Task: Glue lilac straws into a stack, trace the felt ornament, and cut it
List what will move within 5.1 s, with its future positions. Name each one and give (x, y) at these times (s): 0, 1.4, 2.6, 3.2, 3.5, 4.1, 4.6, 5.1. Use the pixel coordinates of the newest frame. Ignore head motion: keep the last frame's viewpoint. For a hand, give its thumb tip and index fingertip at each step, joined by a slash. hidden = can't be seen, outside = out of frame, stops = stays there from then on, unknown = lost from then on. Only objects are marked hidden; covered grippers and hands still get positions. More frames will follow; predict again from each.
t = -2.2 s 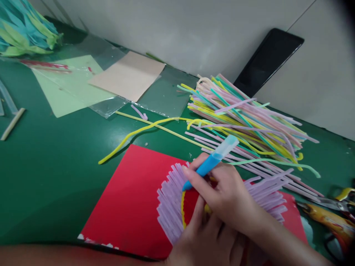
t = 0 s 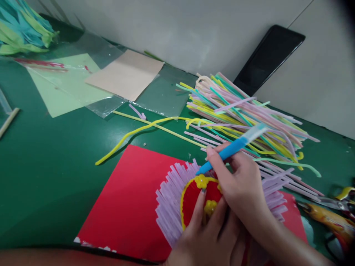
blue marker pen with clear cap: (231, 149) (219, 155) hidden outside outside outside outside outside
left hand: (243, 237)/(249, 219) (239, 240)/(241, 223) outside/(270, 231) (204, 193)/(211, 188) (200, 194)/(208, 186) (194, 192)/(208, 188) (195, 192)/(207, 188) (195, 191)/(209, 184)
right hand: (207, 150)/(209, 162) (196, 157)/(202, 171) (344, 196)/(308, 179) outside/(233, 256) (204, 248)/(194, 238) (179, 243)/(172, 236) (176, 243)/(172, 236) (176, 251)/(174, 249)

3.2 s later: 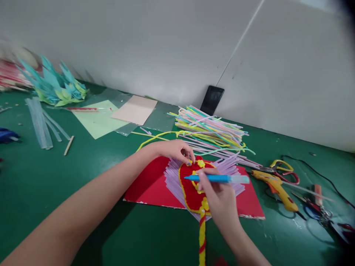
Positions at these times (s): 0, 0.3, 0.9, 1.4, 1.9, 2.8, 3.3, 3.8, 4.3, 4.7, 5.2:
blue marker pen with clear cap: (216, 179) (201, 185) (187, 199) (187, 202) (187, 204) (188, 200) (188, 201) (206, 197) (281, 176) (228, 148) (184, 152)
left hand: (189, 164)/(193, 164) (188, 167)/(192, 165) (185, 169)/(192, 165) (186, 168)/(192, 165) (185, 168)/(193, 164) (186, 168)/(192, 164) (186, 167)/(192, 164) (185, 167)/(192, 163) (222, 222)/(210, 187) (209, 216)/(207, 191) (208, 211)/(204, 190)
right hand: (202, 174)/(199, 174) (189, 178)/(185, 177) (179, 185)/(176, 184) (178, 187)/(176, 187) (178, 189)/(177, 190) (179, 186)/(179, 188) (181, 186)/(179, 188) (196, 183)/(192, 184) (263, 162)/(251, 161) (209, 146)/(211, 148) (178, 148)/(184, 160)

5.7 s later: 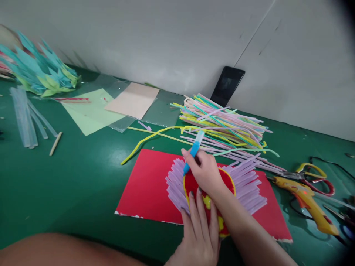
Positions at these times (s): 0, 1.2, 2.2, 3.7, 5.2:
blue marker pen with clear cap: (193, 153) (197, 150) hidden (192, 239) (201, 253)
left hand: (218, 232)/(213, 203) (220, 231)/(213, 202) (199, 171)/(209, 172) (195, 186)/(205, 182) (196, 186)/(205, 182)
right hand: (181, 152)/(189, 164) (190, 144)/(194, 159) unknown

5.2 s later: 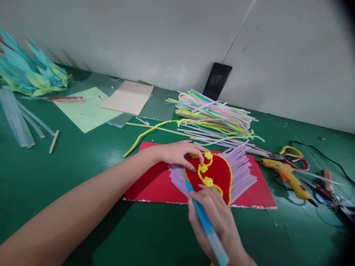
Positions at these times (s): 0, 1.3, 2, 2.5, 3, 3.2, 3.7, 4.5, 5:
blue marker pen with clear cap: (203, 218) (185, 144) (185, 143) (207, 128) (283, 177) (213, 217) (192, 206) (189, 204) (186, 199)
left hand: (194, 170)/(202, 167) (234, 218)/(231, 193) (234, 215)/(232, 191) (237, 219)/(239, 189) (201, 164)/(213, 160) (195, 168)/(210, 164) stops
right hand: (194, 201)/(189, 199) (178, 144)/(182, 151) (179, 140)/(186, 148) (201, 125)/(206, 136) (265, 169)/(267, 172) (203, 204)/(203, 202) (187, 194)/(184, 193) (186, 192)/(183, 194) (184, 188)/(181, 195)

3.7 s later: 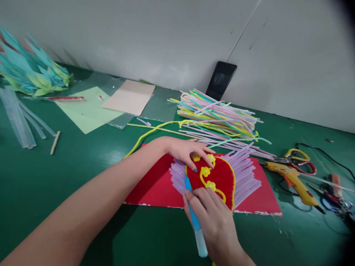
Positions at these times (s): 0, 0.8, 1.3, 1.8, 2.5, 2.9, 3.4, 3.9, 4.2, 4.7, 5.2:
blue marker pen with clear cap: (194, 212) (190, 210) (187, 204) (196, 230) (199, 229) (193, 217) (190, 212) (199, 231) (194, 228) (192, 217) (200, 237)
left hand: (196, 171)/(212, 168) (196, 171)/(212, 168) (197, 171)/(212, 168) (196, 171)/(212, 167) (199, 177)/(207, 180) stops
right hand: (189, 199)/(185, 198) (188, 196)/(184, 198) (186, 193)/(182, 199) (191, 206)/(189, 217) (193, 207)/(191, 217) (188, 202)/(185, 205) (186, 199)/(183, 202) (194, 209)/(192, 221) (189, 207)/(185, 207) (186, 199)/(186, 208) (193, 211)/(191, 227)

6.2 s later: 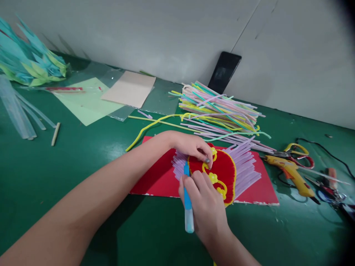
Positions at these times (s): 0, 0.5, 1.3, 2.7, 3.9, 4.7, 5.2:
blue marker pen with clear cap: (187, 196) (190, 199) (198, 217) (198, 210) (204, 224) (200, 214) (224, 224)
left hand: (208, 162)/(210, 171) (205, 167)/(209, 170) (201, 169)/(208, 170) (195, 173)/(208, 170) (200, 174)/(207, 170) (201, 174)/(208, 171) (196, 174)/(208, 170)
right hand: (185, 181)/(183, 188) (187, 187)/(184, 197) (192, 197)/(190, 208) (192, 196)/(189, 204) (195, 199)/(192, 207) (195, 197)/(192, 205) (201, 198)/(196, 201)

